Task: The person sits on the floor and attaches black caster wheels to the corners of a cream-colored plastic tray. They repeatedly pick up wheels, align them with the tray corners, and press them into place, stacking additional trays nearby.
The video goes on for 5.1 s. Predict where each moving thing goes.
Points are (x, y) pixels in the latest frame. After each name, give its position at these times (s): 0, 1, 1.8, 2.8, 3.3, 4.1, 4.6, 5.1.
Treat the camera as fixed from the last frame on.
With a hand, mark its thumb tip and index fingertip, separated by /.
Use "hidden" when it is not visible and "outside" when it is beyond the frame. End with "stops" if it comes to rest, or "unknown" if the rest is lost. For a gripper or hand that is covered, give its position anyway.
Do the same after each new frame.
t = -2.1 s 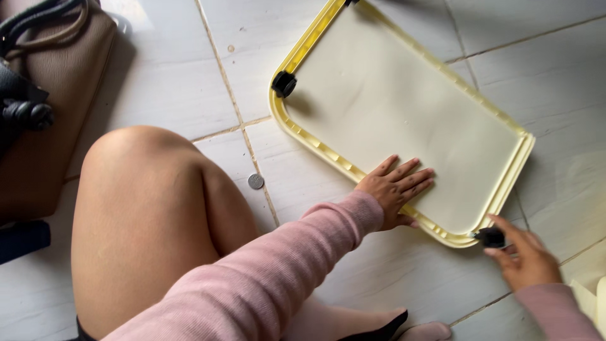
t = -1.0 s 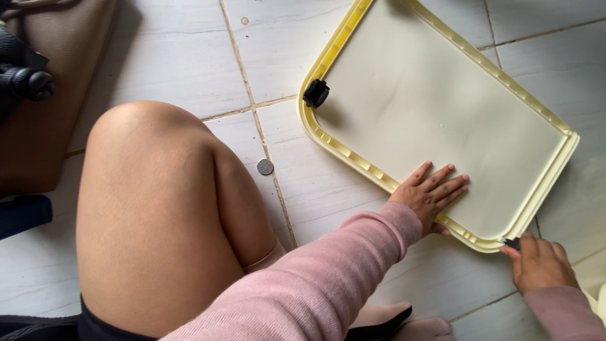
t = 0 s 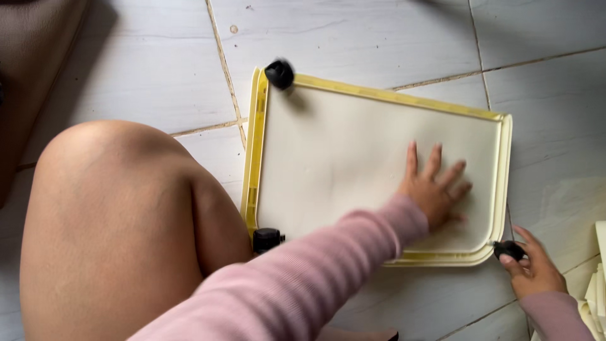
black caster wheel: (508, 251) (513, 234) (507, 235) (521, 232) (525, 229) (520, 230) (527, 230) (541, 214)
left hand: (463, 227)/(464, 188) (455, 199)/(461, 165) (462, 202)/(468, 166) (431, 232)/(451, 183) (431, 226)/(450, 179) (433, 223)/(452, 176) (441, 221)/(459, 173) (444, 214)/(467, 168)
right hand: (506, 258)/(511, 236) (498, 229)/(512, 241) (501, 229)/(522, 240) (512, 228)/(524, 241) (512, 223)/(520, 246) (513, 222)/(530, 237) (517, 223)/(529, 240) (534, 205)/(542, 218)

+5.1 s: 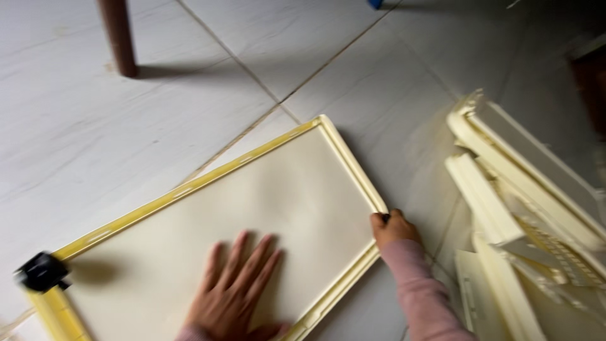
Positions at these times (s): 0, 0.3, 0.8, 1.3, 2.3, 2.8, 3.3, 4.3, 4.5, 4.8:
black caster wheel: (385, 218) (397, 207) (394, 206) (392, 210) (409, 208) (397, 198) (390, 210) (384, 208) stops
left hand: (285, 308)/(280, 249) (276, 294)/(284, 249) (281, 293)/(280, 247) (280, 293)/(282, 249) (272, 290)/(283, 242) (282, 319)/(283, 251) (280, 303)/(284, 247) (280, 337)/(281, 251) (277, 340)/(279, 250) outside/(279, 252)
right hand: (376, 214)/(389, 219) (383, 205)/(402, 213) (386, 204)/(408, 210) (382, 207)/(403, 210) (395, 203)/(402, 208) (389, 204)/(409, 212) (383, 219)/(397, 212) (365, 215)/(392, 201) (371, 212)/(393, 201) (373, 210)/(397, 200)

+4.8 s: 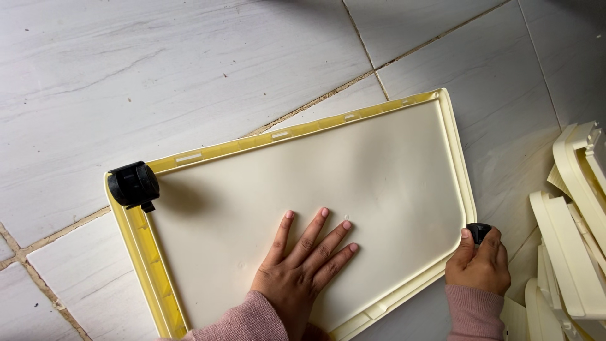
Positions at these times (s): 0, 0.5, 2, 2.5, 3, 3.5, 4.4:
black caster wheel: (479, 233) (476, 234) (482, 233) (488, 241) (490, 249) (486, 265) outside
left hand: (329, 334)/(358, 243) outside/(360, 244) outside/(363, 246) outside/(360, 249) outside/(361, 252) outside/(363, 260) outside
right hand: (465, 231)/(497, 229) (458, 235)/(481, 222) (458, 227)/(488, 227) (473, 248)/(501, 229) (476, 255)/(499, 257) (474, 268)/(495, 277) outside

